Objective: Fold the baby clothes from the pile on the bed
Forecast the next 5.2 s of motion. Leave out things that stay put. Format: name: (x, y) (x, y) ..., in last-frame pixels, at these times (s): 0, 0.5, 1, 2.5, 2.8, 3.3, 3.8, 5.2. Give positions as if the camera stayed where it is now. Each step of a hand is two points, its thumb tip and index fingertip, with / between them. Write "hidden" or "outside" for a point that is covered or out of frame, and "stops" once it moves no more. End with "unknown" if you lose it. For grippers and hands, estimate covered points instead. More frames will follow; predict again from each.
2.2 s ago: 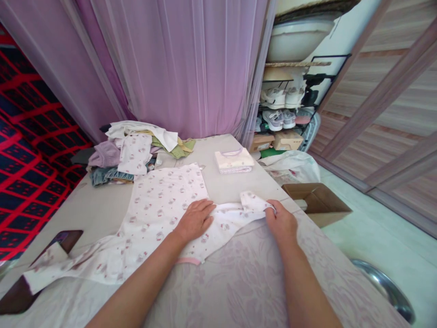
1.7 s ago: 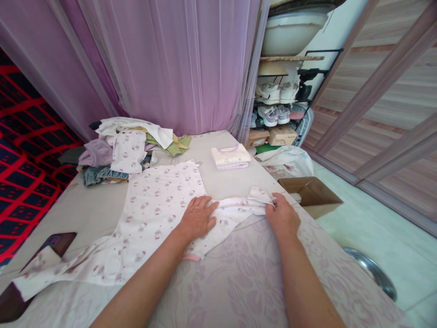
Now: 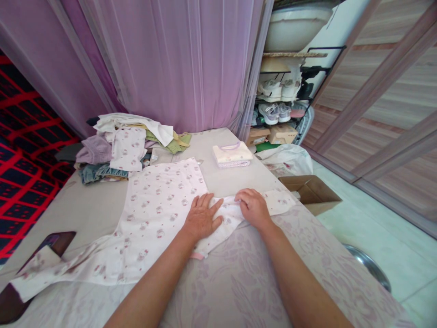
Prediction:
white patterned baby shirt with pink collar: (160, 207) (160, 208) (160, 208) (162, 210) (161, 209) (160, 210) (171, 207) (179, 204)
left hand: (222, 217)/(222, 200) (223, 218)/(221, 200) (223, 220)/(225, 205) (236, 244)/(234, 215) (236, 246)/(235, 219) (209, 210)/(216, 200) (171, 208)/(165, 195) (191, 160)/(195, 163)
right hand: (243, 202)/(234, 203) (239, 224)/(240, 230) (239, 199)/(235, 197) (267, 199)/(264, 196) (269, 205)/(277, 203) (248, 186)/(246, 179) (220, 198)/(216, 196) (213, 187)/(209, 189)

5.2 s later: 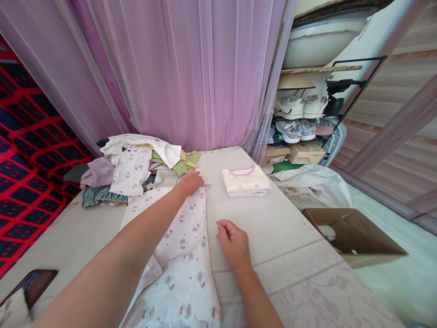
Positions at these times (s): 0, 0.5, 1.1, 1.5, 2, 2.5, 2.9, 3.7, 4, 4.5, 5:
white patterned baby shirt with pink collar: (179, 239) (170, 241) (165, 247) (159, 253) (161, 249) (158, 249) (168, 244) (164, 243) (165, 243) (163, 244) (168, 252)
left hand: (197, 184)/(202, 188) (181, 182)/(184, 185) (178, 202)/(173, 202) (143, 272)/(144, 260) (117, 266)/(123, 262) (159, 216)/(156, 218) (187, 187)/(183, 180) (186, 198)/(186, 187) (184, 202)/(187, 196) (181, 194)/(183, 193) (200, 201)/(197, 190)
right hand: (220, 225)/(215, 226) (206, 242)/(204, 249) (199, 247)/(202, 255) (204, 243)/(206, 250) (207, 239)/(207, 244) (208, 236)/(206, 239) stops

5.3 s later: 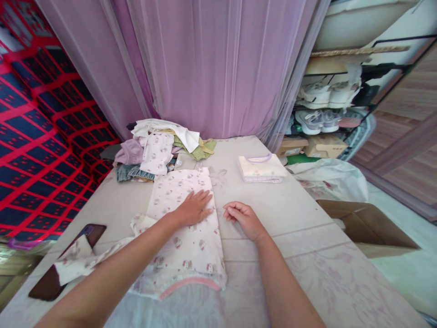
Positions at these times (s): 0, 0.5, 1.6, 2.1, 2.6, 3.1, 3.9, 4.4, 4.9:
white patterned baby shirt with pink collar: (183, 228) (179, 216) (178, 223) (182, 218) (177, 215) stops
left hand: (212, 206)/(211, 193) (191, 260)/(193, 229) (184, 260)/(187, 254) (183, 253)/(184, 230) stops
right hand: (226, 209)/(223, 210) (218, 266)/(214, 259) (222, 260)/(219, 263) (203, 229)/(207, 212) (198, 211)/(200, 198) (206, 206)/(207, 208) (194, 181)/(198, 173) (193, 182)/(198, 174) (193, 200)/(199, 187)

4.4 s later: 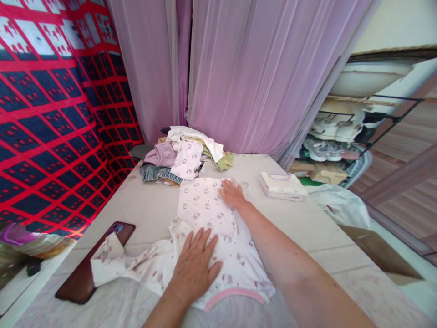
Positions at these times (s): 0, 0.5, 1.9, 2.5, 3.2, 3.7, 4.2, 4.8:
white patterned baby shirt with pink collar: (207, 221) (208, 221) (212, 226) (215, 226) (216, 229) (216, 229) (220, 232) (220, 231)
left hand: (219, 264)/(218, 238) (220, 263)/(218, 238) (175, 224)/(171, 211) (171, 218)/(167, 219) (195, 258)/(196, 252) (174, 247)/(171, 232) (187, 209)/(189, 202) (234, 197)/(234, 195)
right hand: (220, 190)/(222, 183) (224, 208)/(226, 196) (258, 250)/(246, 244) (269, 263)/(264, 271) (262, 270)/(261, 272) (262, 281)/(264, 286) (260, 294)/(263, 289) (261, 278)/(265, 288)

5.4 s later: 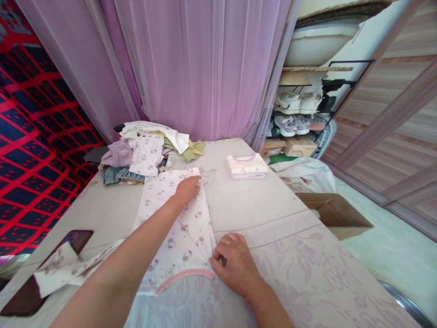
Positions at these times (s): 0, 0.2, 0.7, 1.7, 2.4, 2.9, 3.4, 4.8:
white patterned baby shirt with pink collar: (180, 220) (179, 220) (176, 226) (170, 209) (170, 205) (171, 214) (167, 218) (170, 223)
left hand: (198, 186)/(201, 179) (195, 188)/(197, 185) (203, 205)/(202, 191) (208, 198)/(204, 188) (205, 186)/(202, 177) (208, 224)/(204, 206) (214, 253)/(209, 225) (136, 242)/(142, 242)
right hand: (215, 256)/(217, 263) (216, 256)/(218, 263) (214, 254)/(218, 262) (212, 264)/(203, 261) (214, 264)/(204, 263) (214, 262)/(212, 268) (217, 253)/(220, 265) (212, 227)/(212, 226)

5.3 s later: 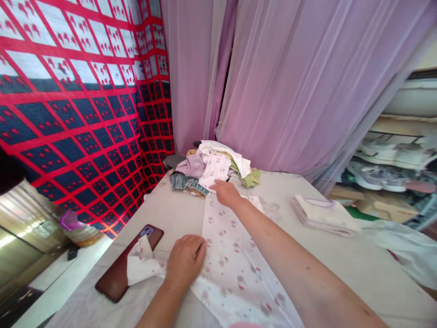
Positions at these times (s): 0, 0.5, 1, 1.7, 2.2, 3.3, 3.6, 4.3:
white patterned baby shirt with pink collar: (232, 244) (230, 244) (236, 231) (244, 258) (245, 256) (247, 255) (257, 263) (245, 249)
left hand: (204, 245)/(207, 248) (203, 246)/(208, 248) (204, 247)/(207, 247) (162, 283)/(172, 271) (146, 269)/(156, 260) (172, 236)/(180, 229) (223, 241)/(226, 240) (212, 199)/(207, 203)
right hand: (218, 193)/(208, 189) (206, 182)/(200, 182) (225, 249)/(218, 252) outside outside outside/(218, 304) (221, 294)/(218, 268) (317, 299)/(329, 323)

